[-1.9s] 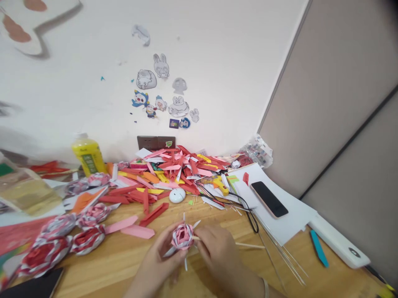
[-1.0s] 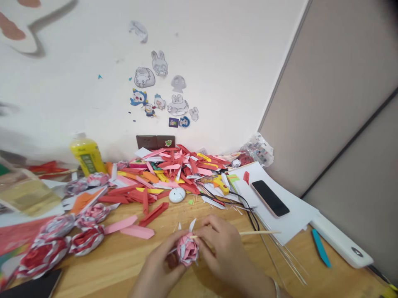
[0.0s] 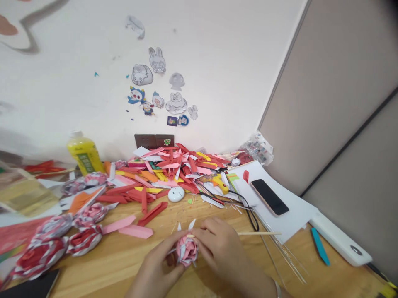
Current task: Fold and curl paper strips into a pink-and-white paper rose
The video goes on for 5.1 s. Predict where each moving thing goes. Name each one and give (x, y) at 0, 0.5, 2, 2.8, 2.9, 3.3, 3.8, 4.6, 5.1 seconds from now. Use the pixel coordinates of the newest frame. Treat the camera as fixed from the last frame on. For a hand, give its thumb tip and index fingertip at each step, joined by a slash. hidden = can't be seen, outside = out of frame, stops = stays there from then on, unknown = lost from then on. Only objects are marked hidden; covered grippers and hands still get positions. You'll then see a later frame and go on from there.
pink-and-white paper rose: (187, 249) (187, 251) (187, 251) (187, 252) (187, 252) (187, 253) (186, 252) (183, 232) (181, 242)
wooden stick: (234, 234) (240, 241) (231, 235) (228, 238) (229, 237) (227, 236) (228, 237) (231, 234) (227, 241)
left hand: (186, 260)/(192, 236) (187, 262)/(192, 236) (185, 260)/(190, 237) (185, 259)/(189, 236) (185, 259)/(189, 236) (183, 259)/(189, 237) (183, 259)/(189, 236) (180, 241)/(172, 211) (182, 249)/(181, 230)
right hand: (196, 237)/(189, 237) (196, 241)/(197, 247) (196, 237)/(195, 241) (194, 239)/(192, 241) (193, 240)/(193, 243) (194, 239)/(192, 243) (193, 242)/(192, 242) (204, 225)/(199, 230) (197, 235)/(193, 235)

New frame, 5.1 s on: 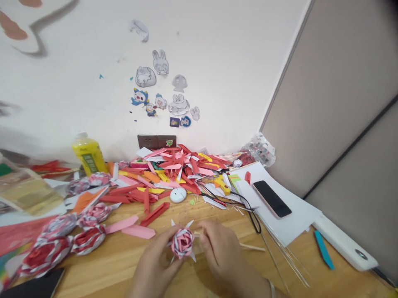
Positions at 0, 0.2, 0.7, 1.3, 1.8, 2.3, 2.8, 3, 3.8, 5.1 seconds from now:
pink-and-white paper rose: (183, 243) (189, 251) stops
wooden stick: (229, 243) (232, 243) (229, 240) (230, 236) (232, 244) (237, 247) (238, 243) (237, 234) (237, 239) (230, 234)
left hand: (184, 250)/(183, 230) (188, 259)/(191, 239) (186, 259)/(191, 238) (186, 259)/(192, 240) (185, 258)/(191, 239) (184, 259)/(192, 240) (181, 258)/(192, 239) (182, 258)/(192, 239) (184, 258)/(192, 239) (181, 256)/(192, 238)
right hand: (200, 236)/(195, 236) (199, 234)/(197, 240) (196, 240)/(197, 243) (198, 240)/(198, 246) (197, 241)/(193, 243) (198, 240)/(197, 247) (197, 245)/(199, 247) (196, 241)/(200, 246) (196, 243)/(198, 247) (195, 237)/(201, 245)

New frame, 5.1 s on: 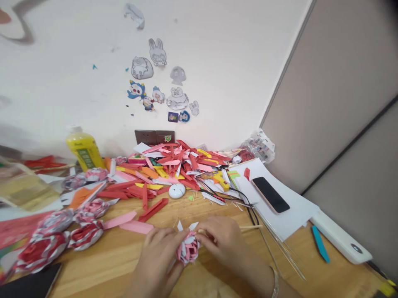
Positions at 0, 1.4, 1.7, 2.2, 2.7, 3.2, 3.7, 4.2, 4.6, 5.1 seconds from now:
pink-and-white paper rose: (188, 248) (189, 248) (189, 248) (181, 237) (189, 238) (186, 245) stops
wooden stick: (228, 229) (231, 236) (230, 235) (229, 234) (231, 235) (230, 235) (232, 240) stops
left hand: (179, 251)/(191, 234) (179, 249)/(189, 234) (178, 249)/(189, 235) (182, 244)/(178, 226) (184, 249)/(183, 224) (181, 250)/(186, 233) stops
right hand: (194, 232)/(199, 240) (198, 233)/(194, 240) (196, 235)/(192, 237) (201, 228)/(197, 229) (199, 229)/(199, 239) (193, 232)/(195, 240) (197, 236)/(195, 239) (197, 237)/(194, 239) (197, 237)/(192, 239) (197, 238)/(192, 237)

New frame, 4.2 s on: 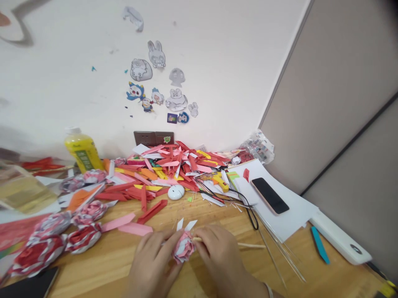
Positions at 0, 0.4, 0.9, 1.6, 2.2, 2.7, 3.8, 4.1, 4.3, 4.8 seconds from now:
pink-and-white paper rose: (183, 247) (184, 247) (184, 247) (184, 247) (182, 244) (174, 238) (183, 240) (172, 231) (176, 237) (182, 242)
wooden stick: (229, 243) (228, 243) (230, 242) (228, 240) (231, 235) (239, 240) (229, 227) stops
left hand: (176, 248)/(182, 233) (177, 250)/(182, 232) (179, 249)/(183, 233) (182, 252)/(185, 234) (185, 252)/(183, 232) (182, 243)/(176, 228) (187, 249)/(183, 240) (180, 235)/(170, 241) (185, 242)/(171, 249) (183, 250)/(176, 254)
right hand: (196, 240)/(193, 241) (196, 240)/(191, 241) (196, 240)/(191, 239) (195, 235)/(190, 240) (198, 226)/(196, 232) (204, 221)/(200, 215) (193, 224)/(195, 236) (189, 236)/(186, 238) (188, 235)/(187, 238) (193, 230)/(194, 241)

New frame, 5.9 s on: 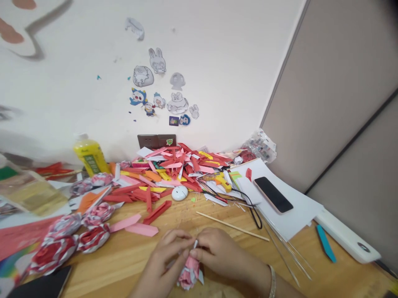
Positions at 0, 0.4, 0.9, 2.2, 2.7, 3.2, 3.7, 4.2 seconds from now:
pink-and-white paper rose: (188, 272) (188, 279) (193, 280) (193, 256) (192, 253) (189, 250) (186, 240) (195, 224)
left hand: (190, 249)/(200, 246) (195, 250)/(189, 255) (197, 252)/(190, 255) (191, 272)/(196, 239) (188, 259)/(194, 242) (185, 256)/(190, 240) (188, 246)/(189, 231) (197, 229)/(198, 217)
right hand: (188, 255)/(196, 264) (186, 263)/(192, 268) (192, 256)/(191, 256) (197, 240)/(192, 238) (199, 242)/(189, 240) (195, 236)/(187, 238) (191, 232)/(185, 226) (199, 222)/(194, 215)

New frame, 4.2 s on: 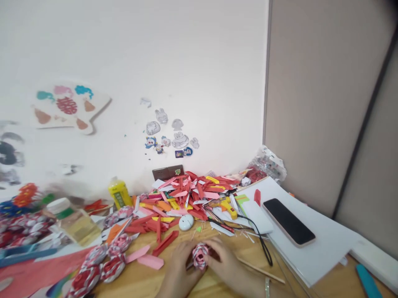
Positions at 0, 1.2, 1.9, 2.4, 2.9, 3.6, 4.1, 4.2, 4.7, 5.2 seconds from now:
wooden stick: (244, 262) (244, 262) (244, 262) (244, 262) (244, 262) (244, 262) (244, 262) (244, 262) (244, 262) (251, 254)
left hand: (203, 262)/(204, 247) (207, 263)/(205, 254) (207, 262)/(206, 248) (207, 262)/(206, 245) (206, 264)/(207, 246) (207, 264)/(207, 244) (206, 263)/(206, 243) (206, 261)/(206, 243) (204, 255)/(204, 238) (200, 252)/(204, 237)
right hand: (204, 254)/(199, 245) (209, 248)/(204, 249) (207, 250)/(203, 249) (210, 249)/(205, 243) (208, 249)/(204, 247) (211, 254)/(207, 237) (205, 272)/(203, 239) (207, 264)/(204, 238) (227, 234)/(223, 240) (229, 237)/(222, 243)

